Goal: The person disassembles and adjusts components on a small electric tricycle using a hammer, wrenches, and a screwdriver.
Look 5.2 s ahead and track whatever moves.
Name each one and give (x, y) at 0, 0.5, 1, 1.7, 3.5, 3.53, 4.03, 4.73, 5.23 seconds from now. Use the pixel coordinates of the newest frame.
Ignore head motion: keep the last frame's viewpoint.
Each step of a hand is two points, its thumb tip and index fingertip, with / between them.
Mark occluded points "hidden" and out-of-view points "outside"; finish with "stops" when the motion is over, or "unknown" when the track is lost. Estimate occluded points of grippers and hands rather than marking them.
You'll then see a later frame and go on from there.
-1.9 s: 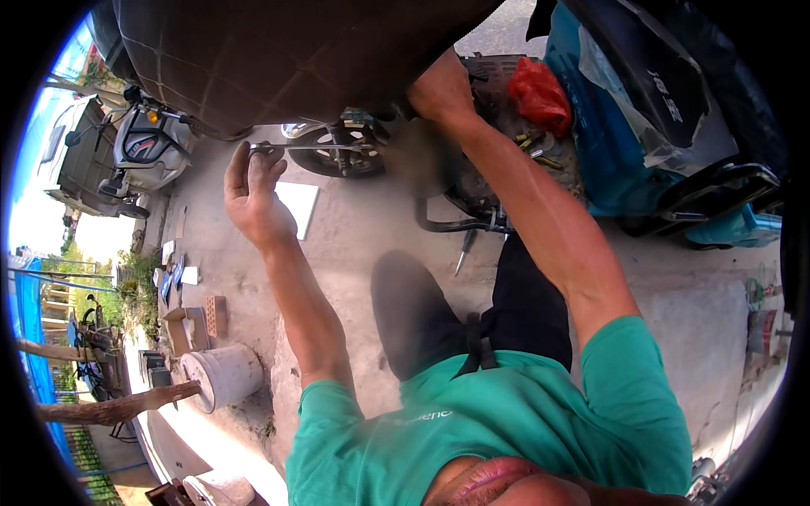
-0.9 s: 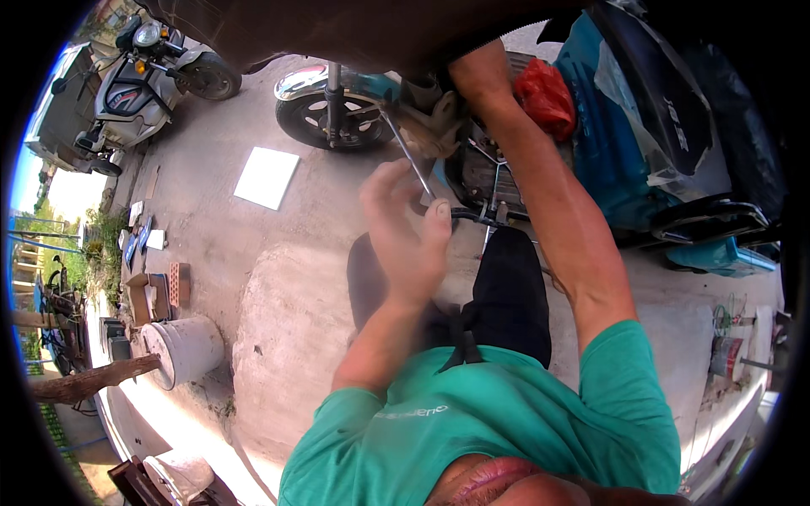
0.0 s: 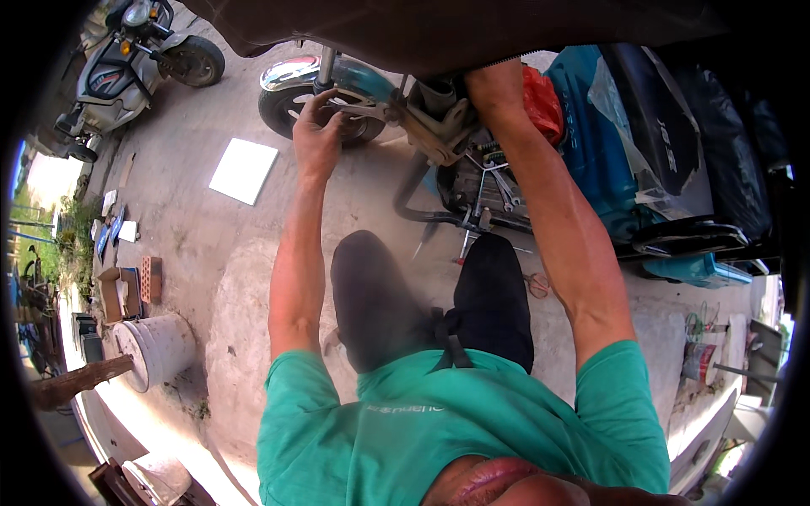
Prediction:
silver wrench: (352, 108) (331, 91) (370, 103) (411, 163) (356, 163) (355, 160) (378, 137) (372, 153) (337, 108)
left hand: (342, 113)/(337, 93) (291, 81)/(278, 55) (390, 111)/(326, 55) (430, 204)/(397, 149) (364, 194)/(371, 186) (364, 193)/(371, 184) (379, 161)/(379, 161) (399, 186)/(385, 166) (347, 117)/(345, 96)
right hand: (464, 49)/(464, 35) (455, 41)/(457, 27) (450, 27)/(457, 15) (452, 36)/(454, 21) (418, 42)/(454, 14) (420, 37)/(457, 16) (430, 22)/(471, 17) (428, 25)/(471, 19) (426, 36)/(468, 16)

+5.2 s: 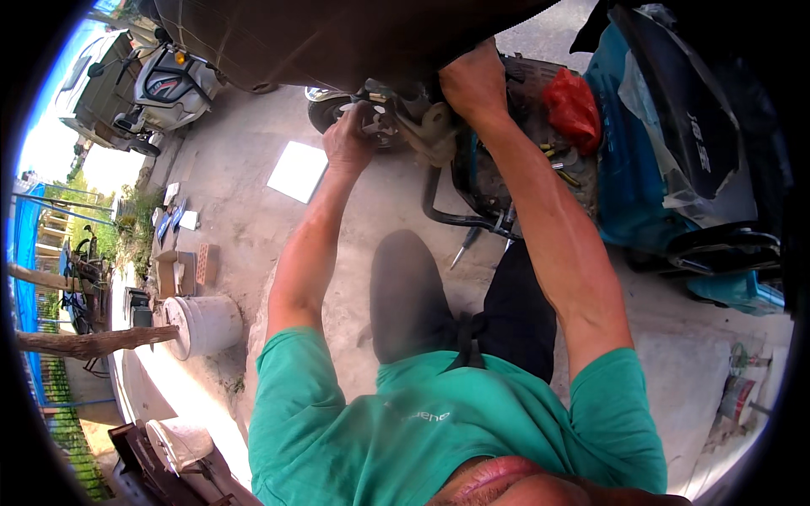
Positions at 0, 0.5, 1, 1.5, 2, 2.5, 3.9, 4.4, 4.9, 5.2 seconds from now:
silver wrench: (363, 118) (361, 147) (348, 167) (373, 142) (388, 160) (366, 114) (411, 164) (398, 171) (398, 144) (359, 115)
left hand: (374, 126)/(369, 106) (353, 160)/(349, 158) (340, 193)/(342, 174) (372, 153)/(377, 157) (415, 196)/(405, 174) (363, 127)/(362, 99) (434, 211)/(442, 199) (421, 211)/(414, 185) (406, 171)/(398, 155) (353, 120)/(352, 99)
right hand: (420, 47)/(467, 22) (418, 50)/(467, 23) (415, 46)/(466, 23) (419, 42)/(470, 23) (425, 28)/(465, 19) (444, 41)/(454, 26) (420, 30)/(471, 25) (429, 51)/(438, 28) (447, 64)/(449, 45) (444, 59)/(442, 45)

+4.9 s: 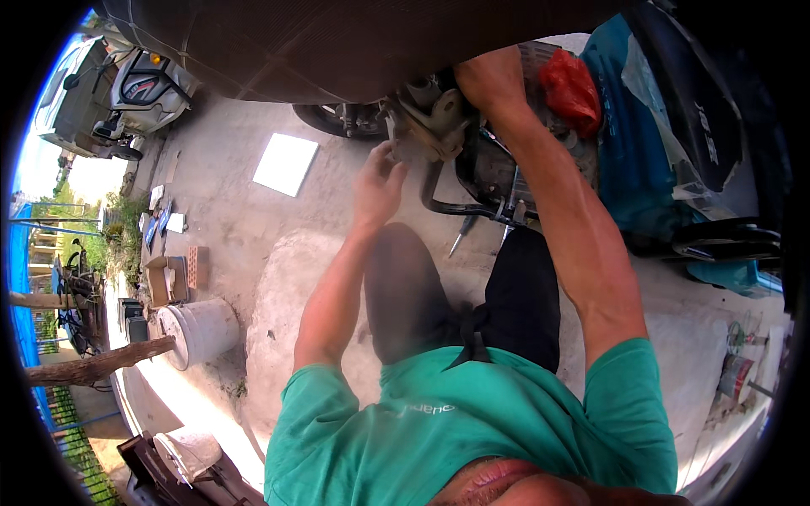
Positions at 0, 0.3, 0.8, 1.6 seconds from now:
silver wrench: (391, 133) (348, 103) (340, 124) (459, 260)
left hand: (402, 161)/(392, 144) (341, 109)/(339, 87) (354, 132)/(354, 130) (479, 287)/(476, 287)
right hand: (446, 45)/(446, 24) (442, 40)/(439, 24) (460, 13)/(515, 3) (470, 277)/(466, 263)

